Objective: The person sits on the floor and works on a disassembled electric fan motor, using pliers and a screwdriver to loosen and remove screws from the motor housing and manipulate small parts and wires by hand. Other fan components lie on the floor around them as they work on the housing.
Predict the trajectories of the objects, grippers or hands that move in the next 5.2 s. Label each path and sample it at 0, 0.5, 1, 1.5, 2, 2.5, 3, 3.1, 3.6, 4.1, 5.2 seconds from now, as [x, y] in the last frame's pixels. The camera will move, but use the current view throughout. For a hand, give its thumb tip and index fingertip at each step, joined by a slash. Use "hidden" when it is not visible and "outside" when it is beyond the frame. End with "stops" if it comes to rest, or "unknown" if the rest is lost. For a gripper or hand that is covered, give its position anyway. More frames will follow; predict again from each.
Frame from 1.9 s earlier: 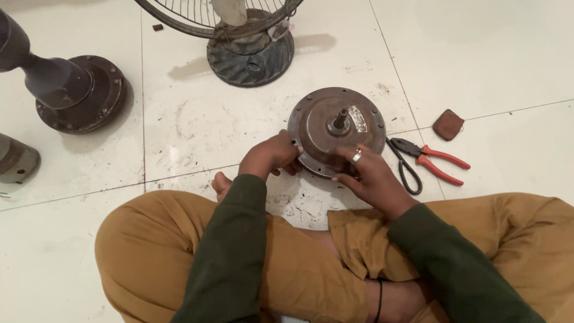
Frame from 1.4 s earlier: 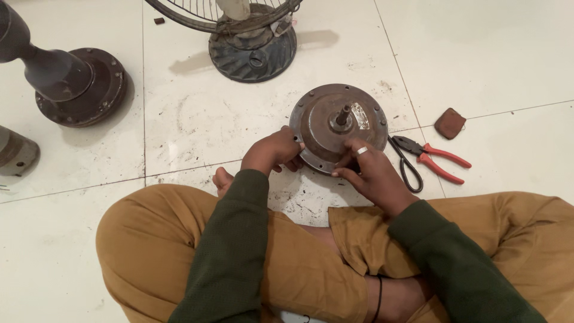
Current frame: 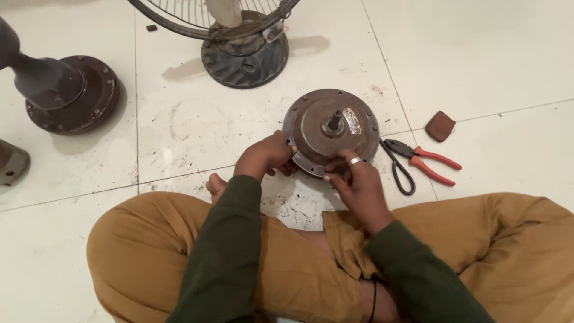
small metal screw: hidden hidden hidden [365, 200] [348, 179] [337, 175] [332, 178] [335, 176] [343, 175] [347, 179] [341, 178]
left hand: [296, 146]/[293, 154] [296, 147]/[291, 152] [292, 117]/[292, 125] [286, 141]/[271, 138] [300, 133]/[283, 127] [319, 152]/[314, 149] [320, 162]/[312, 153] [321, 161]/[312, 152] [323, 161]/[315, 157] [321, 160]/[316, 157] [317, 159]/[312, 153]
right hand: [328, 177]/[335, 159] [374, 146]/[379, 138] [382, 199]/[381, 193] [369, 202]/[375, 197] [351, 185]/[357, 175] [347, 183]/[350, 170] [335, 179]/[333, 170] [338, 177]/[337, 170] [349, 184]/[344, 169] [350, 180]/[348, 174] [345, 183]/[334, 162]

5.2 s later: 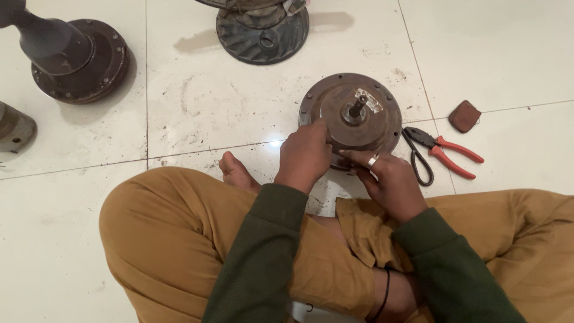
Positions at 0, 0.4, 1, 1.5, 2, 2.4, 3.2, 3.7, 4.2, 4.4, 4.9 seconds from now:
small metal screw: [352, 165] [354, 164] [349, 165] [340, 165] [345, 164] [343, 163] [346, 164] [348, 163] [346, 165] [346, 165] [373, 144]
right hand: [356, 170]/[345, 149] [346, 171]/[357, 134] [352, 168]/[349, 147] [344, 165]/[354, 147] [349, 168]/[349, 140] [346, 167]/[353, 144] [351, 163]/[354, 141] [351, 172]/[350, 148] [348, 171]/[350, 146] [347, 170]/[344, 155] [382, 148]/[379, 137]

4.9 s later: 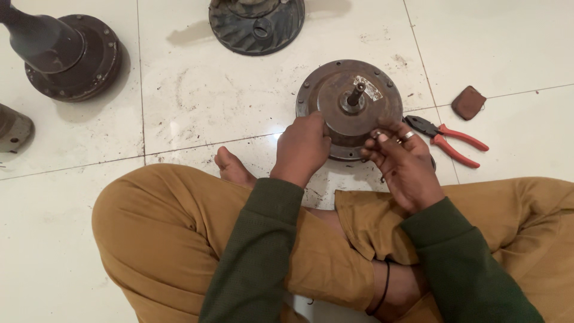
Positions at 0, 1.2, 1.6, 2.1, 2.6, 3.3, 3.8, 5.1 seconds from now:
left hand: [325, 138]/[322, 133] [368, 138]/[362, 133] [371, 134]/[368, 133] [369, 135]/[363, 134] [366, 134]/[363, 138] [368, 135]/[364, 139] [368, 130]/[367, 133] [370, 130]/[367, 128]

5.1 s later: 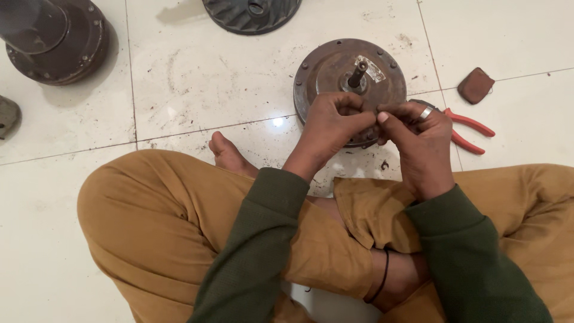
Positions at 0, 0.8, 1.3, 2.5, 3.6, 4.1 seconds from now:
small metal screw: [377, 115] [373, 117] [388, 120] hidden [351, 140] [341, 135]
left hand: [372, 115]/[368, 113] [368, 114]/[366, 114] [342, 84]/[331, 80] [356, 103]/[311, 69] [352, 104]/[307, 69] [344, 104]/[299, 70]
right hand: [383, 118]/[381, 112] [378, 125]/[380, 110] [389, 118]/[396, 107] [355, 138]/[352, 129] [350, 146]/[348, 120] [344, 138]/[345, 119]

